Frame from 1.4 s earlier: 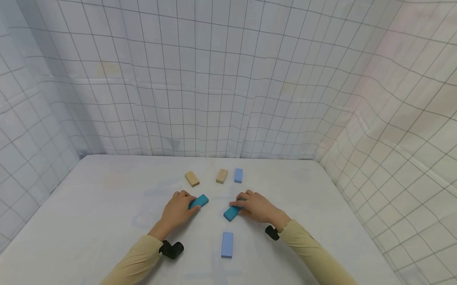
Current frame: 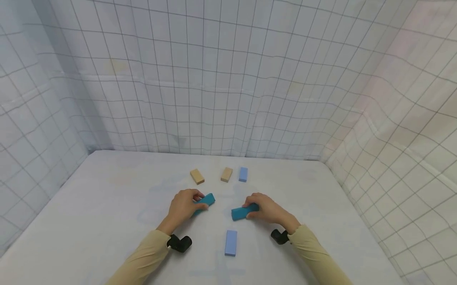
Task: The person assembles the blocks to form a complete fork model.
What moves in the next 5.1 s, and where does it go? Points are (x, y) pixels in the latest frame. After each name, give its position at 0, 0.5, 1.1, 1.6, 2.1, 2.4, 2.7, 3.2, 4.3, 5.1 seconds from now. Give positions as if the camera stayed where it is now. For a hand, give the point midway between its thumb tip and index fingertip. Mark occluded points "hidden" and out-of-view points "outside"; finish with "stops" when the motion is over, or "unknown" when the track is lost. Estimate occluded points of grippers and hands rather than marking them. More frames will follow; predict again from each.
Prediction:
long teal block: (204, 203) (203, 206) (213, 209) (218, 208) (220, 207) stops
long teal block: (244, 212) (245, 212) (245, 212) (246, 210) (249, 200) (248, 198) (246, 197) (237, 191) (222, 191) (223, 191)
left hand: (199, 202) (198, 202) (207, 205) (212, 204) (213, 205) stops
right hand: (237, 212) (239, 211) (240, 210) (240, 210) (243, 202) (242, 199) (240, 197) (231, 191) (217, 189) (219, 189)

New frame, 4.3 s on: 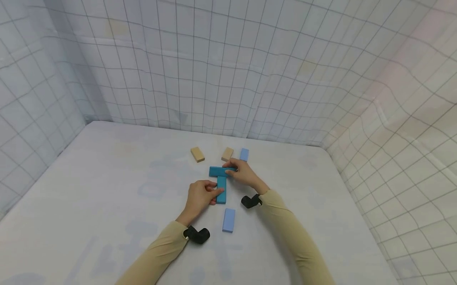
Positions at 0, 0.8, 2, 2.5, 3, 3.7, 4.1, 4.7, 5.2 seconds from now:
right hand: (217, 169) (219, 170) (221, 173) (221, 174) (221, 174) (226, 171) (231, 174) (234, 194) (231, 211)

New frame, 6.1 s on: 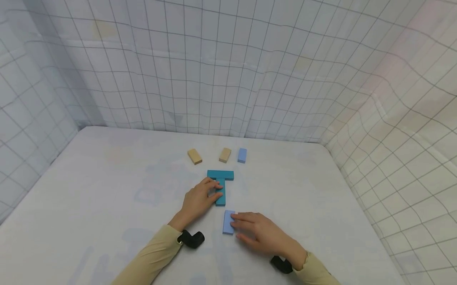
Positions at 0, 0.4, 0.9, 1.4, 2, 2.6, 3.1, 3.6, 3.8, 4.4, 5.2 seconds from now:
light blue block: (229, 222) (229, 218) (227, 220) (223, 219) (222, 219) stops
left hand: (216, 191) (216, 191) (216, 190) (216, 191) (216, 191) (216, 190) (216, 191) (215, 191) (215, 191) (215, 194) (212, 201)

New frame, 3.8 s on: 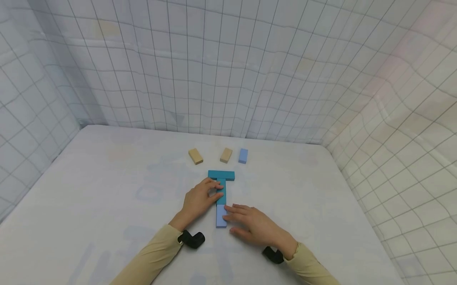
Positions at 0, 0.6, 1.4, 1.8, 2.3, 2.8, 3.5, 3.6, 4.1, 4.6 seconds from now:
left hand: (216, 191) (216, 194) (213, 201) (214, 206) stops
right hand: (219, 224) (219, 224) (220, 223) (220, 223) (220, 223) (219, 223) (219, 222) (220, 221) (225, 199) (231, 171)

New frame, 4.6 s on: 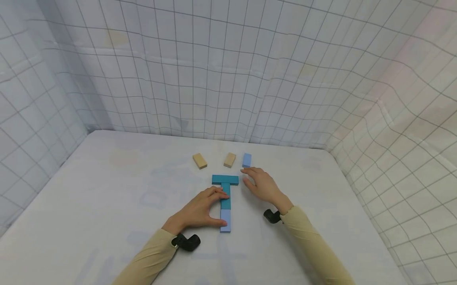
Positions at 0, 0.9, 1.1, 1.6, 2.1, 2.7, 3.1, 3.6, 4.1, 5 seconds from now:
light blue block: (246, 160) (246, 160) (244, 162) (239, 165) (237, 168) stops
right hand: (235, 175) (237, 165) (235, 167) (231, 170) (230, 173) (230, 174) (230, 174) (230, 174) (230, 174) (228, 166)

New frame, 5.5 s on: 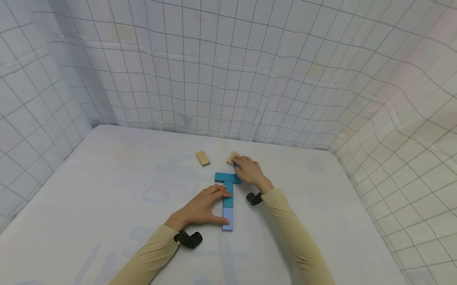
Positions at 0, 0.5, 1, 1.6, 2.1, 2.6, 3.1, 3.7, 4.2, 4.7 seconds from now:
right hand: (227, 162) (225, 164) (225, 167) (226, 172) (226, 174) (225, 174) (223, 175) (222, 180) stops

